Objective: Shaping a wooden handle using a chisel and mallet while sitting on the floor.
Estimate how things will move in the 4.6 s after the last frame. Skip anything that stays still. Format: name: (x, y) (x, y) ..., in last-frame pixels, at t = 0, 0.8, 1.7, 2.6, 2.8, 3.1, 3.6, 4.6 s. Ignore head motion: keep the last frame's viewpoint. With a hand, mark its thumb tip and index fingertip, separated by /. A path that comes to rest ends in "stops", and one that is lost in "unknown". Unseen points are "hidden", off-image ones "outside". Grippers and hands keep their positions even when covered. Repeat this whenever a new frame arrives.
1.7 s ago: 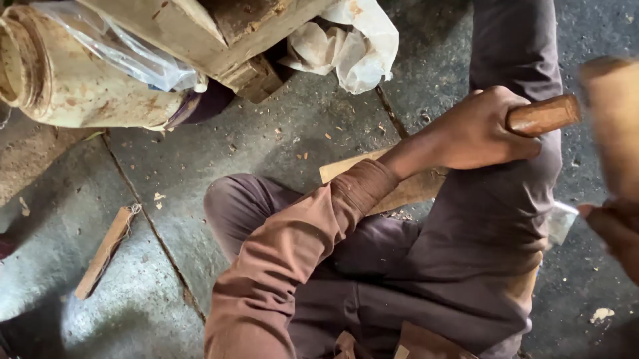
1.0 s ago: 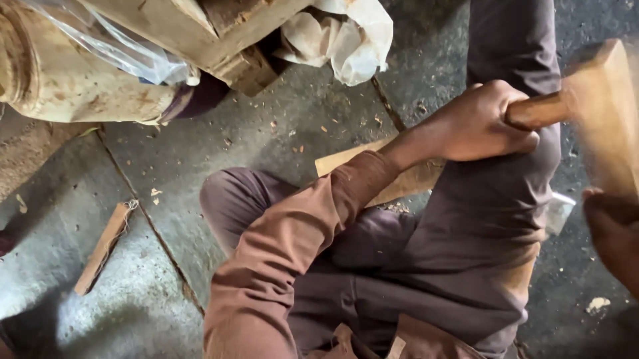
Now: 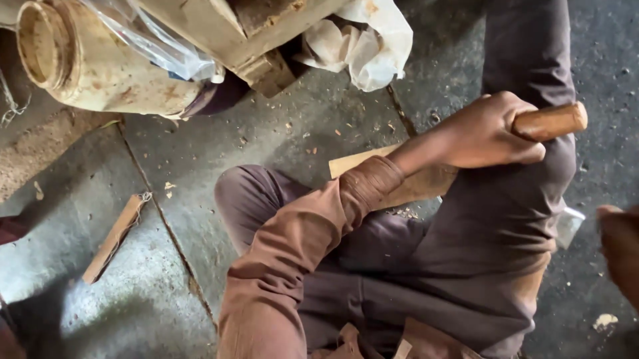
wooden-handled chisel: (527, 126) (515, 112) (444, 127) (497, 208) (482, 215) (488, 208) (493, 199) (483, 195)
wooden mallet: (618, 169) (638, 204) (621, 158) outside outside outside outside (591, 249)
left hand: (538, 156)/(524, 145) (539, 146)/(538, 133) (489, 137)/(462, 134) (560, 241)/(560, 203) (552, 227)/(539, 224) (549, 241)/(553, 227) (562, 222)/(558, 205) (544, 229)/(551, 199)
right hand: (602, 222)/(604, 245) (582, 224)/(587, 247) (531, 222)/(545, 223) (568, 249)/(558, 246) (559, 253)/(554, 261) (573, 284)/(581, 289) (589, 305)/(611, 310) (564, 264)/(584, 287)

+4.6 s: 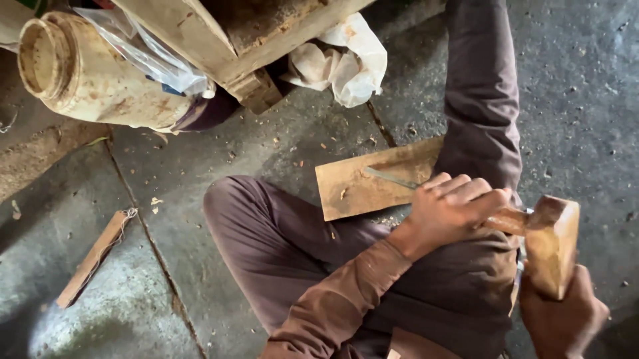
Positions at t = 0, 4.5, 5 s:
wooden-handled chisel: (449, 198) (416, 119) (314, 140)
left hand: (504, 227)/(505, 199) (457, 113)/(424, 91) (358, 127)/(332, 152)
right hand: (529, 263)/(548, 283) (583, 187)/(579, 200) unknown

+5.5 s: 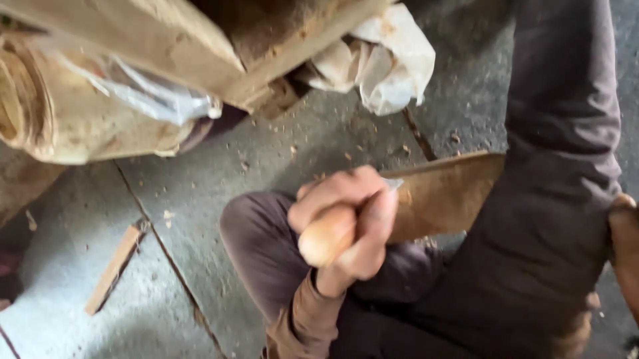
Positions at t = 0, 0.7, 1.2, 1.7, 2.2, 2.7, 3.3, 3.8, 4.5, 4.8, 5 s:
wooden-handled chisel: (337, 227) (352, 285) (420, 304) (437, 301) (439, 297) (454, 289) (443, 290) (424, 264) (391, 221) (404, 194) (413, 175)
wooden mallet: hidden (636, 187) outside outside outside outside outside (497, 243) (538, 194) (496, 200) (565, 150)
left hand: (387, 190)/(376, 192) (390, 256)/(373, 260) (468, 317)/(436, 322) (507, 333)/(466, 329) (492, 307)/(472, 322) (507, 294)/(490, 313) (498, 294)/(480, 316) (461, 239)/(427, 241) (439, 198)/(415, 201) (422, 197)/(414, 167) (453, 186)/(432, 177)
right hand: (613, 210)/(593, 214) (590, 207)/(598, 209) (595, 203)/(588, 232) (600, 200)/(591, 235) (601, 199)/(599, 233) (603, 199)/(610, 222) (603, 198)/(599, 236) (573, 242)/(632, 251) (608, 243)/(626, 236) (612, 240)/outside (617, 220)/outside

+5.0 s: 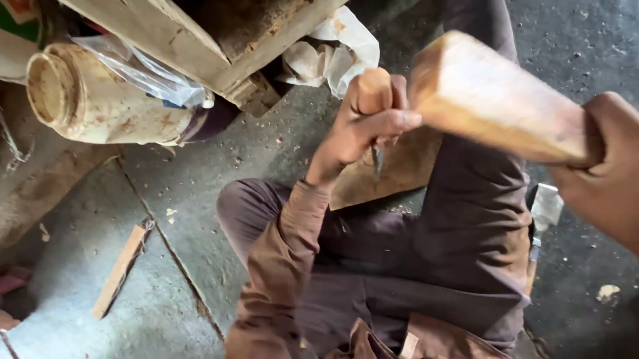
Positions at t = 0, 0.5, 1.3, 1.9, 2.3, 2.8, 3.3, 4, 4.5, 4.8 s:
wooden-handled chisel: (375, 112) (379, 196) (357, 162) (364, 126) (406, 106) (416, 113) (418, 118) (400, 129) (400, 129) (395, 127)
wooden mallet: (501, 102) (521, 93) (591, 99) (582, 117) (572, 95) (565, 123) (568, 131) (545, 112) (531, 99) (584, 100)
left hand: (405, 116)/(390, 112) (410, 174)/(391, 182) (398, 137)/(377, 153) (397, 125)/(383, 118) (435, 129)/(413, 105) (453, 120)/(438, 115) (449, 132)/(445, 113) (432, 141)/(418, 133) (427, 137)/(416, 129) (418, 135)/(406, 127)
right hand: (548, 153)/(579, 143) (518, 152)/(538, 132) (545, 178)/(569, 201) (534, 152)/(544, 183) (517, 144)/(523, 170) (522, 142)/(527, 161) (530, 145)/(531, 166) (575, 164)/(588, 187) (615, 170)/(608, 147) unknown

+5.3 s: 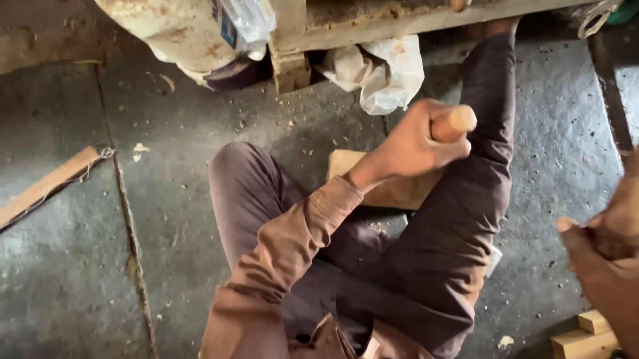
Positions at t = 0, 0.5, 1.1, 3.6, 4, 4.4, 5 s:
wooden-handled chisel: (445, 128) (473, 111) (441, 122) (454, 119) (452, 124) (433, 124) (401, 153)
wooden mallet: (623, 207) (516, 150) (505, 159) hidden (560, 167) (496, 169) (505, 169)
left hand: (467, 150)/(460, 141) (500, 133)/(494, 90) (479, 149)/(456, 144) (471, 140)/(461, 131) (479, 144)/(461, 137) (459, 140)/(447, 133) (427, 166)/(409, 161)
right hand: (564, 234)/(579, 250) (480, 193)/(496, 192) (481, 200)/(501, 195) unknown

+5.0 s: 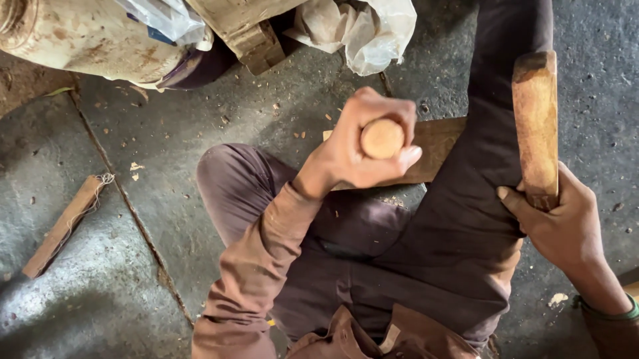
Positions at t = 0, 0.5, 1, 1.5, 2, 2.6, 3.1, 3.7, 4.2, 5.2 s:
wooden-handled chisel: (381, 140) (381, 153) (361, 154) (366, 155) (359, 159) (366, 144) (370, 135) (400, 134) (445, 132) (429, 121)
wooden mallet: (536, 130) (541, 128) (544, 128) (530, 129) (529, 132) (434, 167) (549, 134) (443, 141) (588, 133) (525, 126)
left hand: (415, 152)/(393, 148) (412, 164)/(390, 160) (393, 159)/(376, 158) (399, 158)/(380, 158) (393, 161)/(373, 159) (393, 160)/(374, 146) (396, 153)/(392, 128) (393, 141)/(390, 102) (493, 166)/(455, 117) (480, 125)/(446, 128)
right hand: (502, 192)/(524, 191) (505, 192)/(527, 191) (506, 191)/(528, 191) (504, 190)/(522, 181) (517, 195)/(549, 177) (557, 199)/(562, 181) (574, 165)/(584, 154) (594, 189)/(590, 145) (569, 212)/(587, 188) (514, 193)/(523, 160)

